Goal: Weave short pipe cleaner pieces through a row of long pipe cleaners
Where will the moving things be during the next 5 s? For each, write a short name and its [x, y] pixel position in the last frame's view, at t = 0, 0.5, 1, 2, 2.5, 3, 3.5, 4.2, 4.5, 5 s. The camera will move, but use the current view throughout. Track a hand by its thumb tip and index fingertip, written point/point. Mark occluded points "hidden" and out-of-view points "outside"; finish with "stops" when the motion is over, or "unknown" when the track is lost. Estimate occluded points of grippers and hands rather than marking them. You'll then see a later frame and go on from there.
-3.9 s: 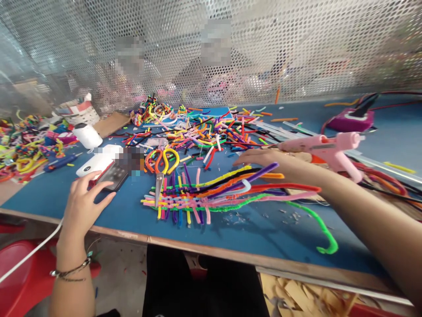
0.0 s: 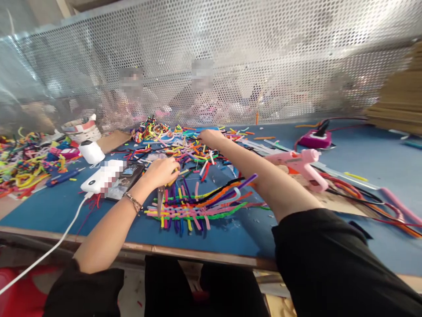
short dark brown pipe cleaner piece: hidden hidden hidden [206, 192] [209, 193] [214, 204] [211, 210] [213, 196] [213, 199] [237, 186]
woven mat of long colorful pipe cleaners: [194, 209] [194, 209] [208, 212] [208, 210] [209, 210] [210, 212] [211, 214] [210, 211] [210, 212] [208, 206]
left hand: [179, 175]/[178, 168] [192, 176]/[192, 174] [196, 228]/[209, 212] [198, 229]/[209, 212] [198, 227]/[210, 213] [199, 228]/[209, 217] [197, 226]/[208, 222] [198, 231]/[209, 221] [198, 235]/[208, 222] [200, 235]/[205, 222]
right hand: [197, 144]/[197, 139] [208, 162]/[200, 166] [221, 208]/[203, 202] [209, 190]/[207, 196] [208, 185]/[212, 194] [215, 211]/[217, 221] [213, 215]/[213, 220] [214, 191]/[215, 199] [214, 195]/[216, 202] [219, 190]/[217, 195]

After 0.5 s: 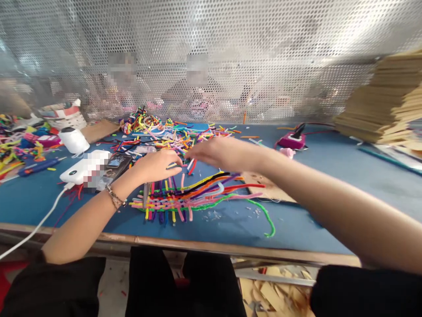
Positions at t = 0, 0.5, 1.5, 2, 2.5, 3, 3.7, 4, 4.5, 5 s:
short dark brown pipe cleaner piece: hidden hidden [192, 185] [194, 186] [199, 196] [195, 202] [198, 189] [199, 191] [220, 179] [221, 204]
woven mat of long colorful pipe cleaners: [185, 199] [192, 204] [193, 202] [194, 202] [195, 204] [195, 206] [195, 204] stops
left hand: [179, 169]/[180, 167] [180, 219]/[194, 203] [182, 219]/[193, 204] [182, 218]/[194, 204] [183, 218]/[193, 208] [182, 217]/[192, 213] [181, 221]/[193, 212] [182, 225]/[192, 213] [184, 225]/[189, 213] [185, 225]/[187, 209]
right hand: [196, 156]/[188, 159] [205, 200]/[188, 195] [194, 182]/[192, 188] [195, 178]/[198, 187] [199, 203]/[200, 212] [197, 206]/[197, 212] [200, 184]/[200, 191] [199, 187]/[200, 194] [204, 182]/[202, 187] [204, 196]/[199, 206]

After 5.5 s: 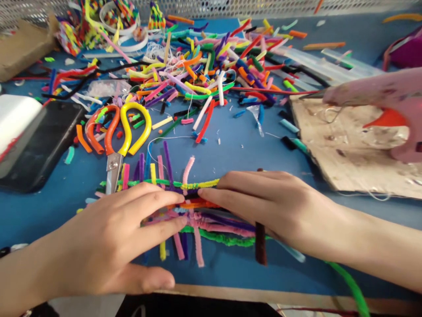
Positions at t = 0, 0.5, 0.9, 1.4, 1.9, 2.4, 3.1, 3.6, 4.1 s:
short dark brown pipe cleaner piece: [260, 224] [247, 208] [244, 211] [247, 222] [220, 171] [203, 177] [211, 187] hidden hidden
left hand: [173, 276]/[184, 225] [175, 276]/[187, 224] [173, 267]/[184, 225] [174, 274]/[184, 226] [177, 284]/[192, 213] [170, 280]/[190, 214] [177, 283]/[194, 215] [173, 279]/[192, 213] [172, 276]/[193, 214]
right hand: [231, 204]/[206, 205] [211, 190]/[204, 193] [211, 193]/[208, 198] [220, 204]/[207, 205] [232, 171]/[204, 171] [203, 179]/[199, 188] [211, 181]/[221, 193] [214, 180]/[222, 195] [211, 177]/[214, 189]

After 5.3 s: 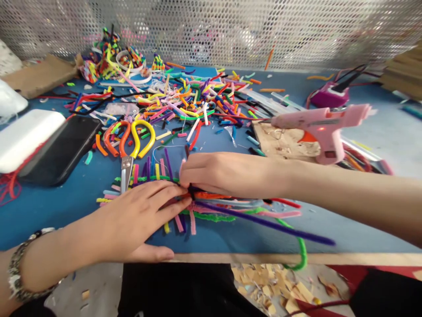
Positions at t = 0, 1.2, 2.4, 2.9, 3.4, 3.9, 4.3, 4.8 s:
left hand: [176, 252]/[188, 201] [166, 275]/[192, 210] [162, 286]/[191, 205] [174, 187]/[195, 170] [179, 191]/[195, 176] [179, 189]/[194, 184] [175, 187]/[193, 185] [175, 191]/[195, 187]
right hand: [189, 184]/[191, 192] [203, 202]/[196, 205] unknown

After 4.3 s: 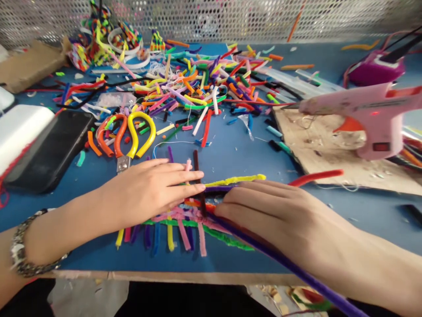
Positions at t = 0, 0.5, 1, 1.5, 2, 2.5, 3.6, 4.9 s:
left hand: [179, 192]/[200, 188] [179, 196]/[203, 190] [180, 196]/[203, 190] [180, 196]/[199, 195] [177, 199]/[197, 196] [180, 197]/[203, 197] [189, 205]/[200, 198] [176, 203]/[193, 211]
right hand: [239, 218]/[229, 231] [230, 240]/[208, 235] [227, 198]/[214, 200] [227, 203]/[225, 210] [237, 267]/[228, 265] [229, 214]/[210, 219] [220, 226]/[204, 224] [225, 221]/[216, 225]

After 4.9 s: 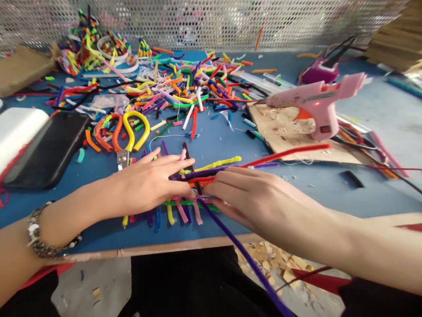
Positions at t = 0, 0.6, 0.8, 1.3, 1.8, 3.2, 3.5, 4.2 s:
left hand: [173, 188]/[189, 195] [176, 189]/[192, 194] [175, 189]/[192, 196] [175, 188]/[195, 189] [178, 191]/[194, 186] [178, 190]/[198, 185] [177, 188]/[199, 181] [178, 190]/[199, 178]
right hand: [216, 195]/[209, 201] [207, 183]/[207, 190] [217, 189]/[209, 191] [220, 198]/[214, 204] [214, 186]/[209, 191] unknown

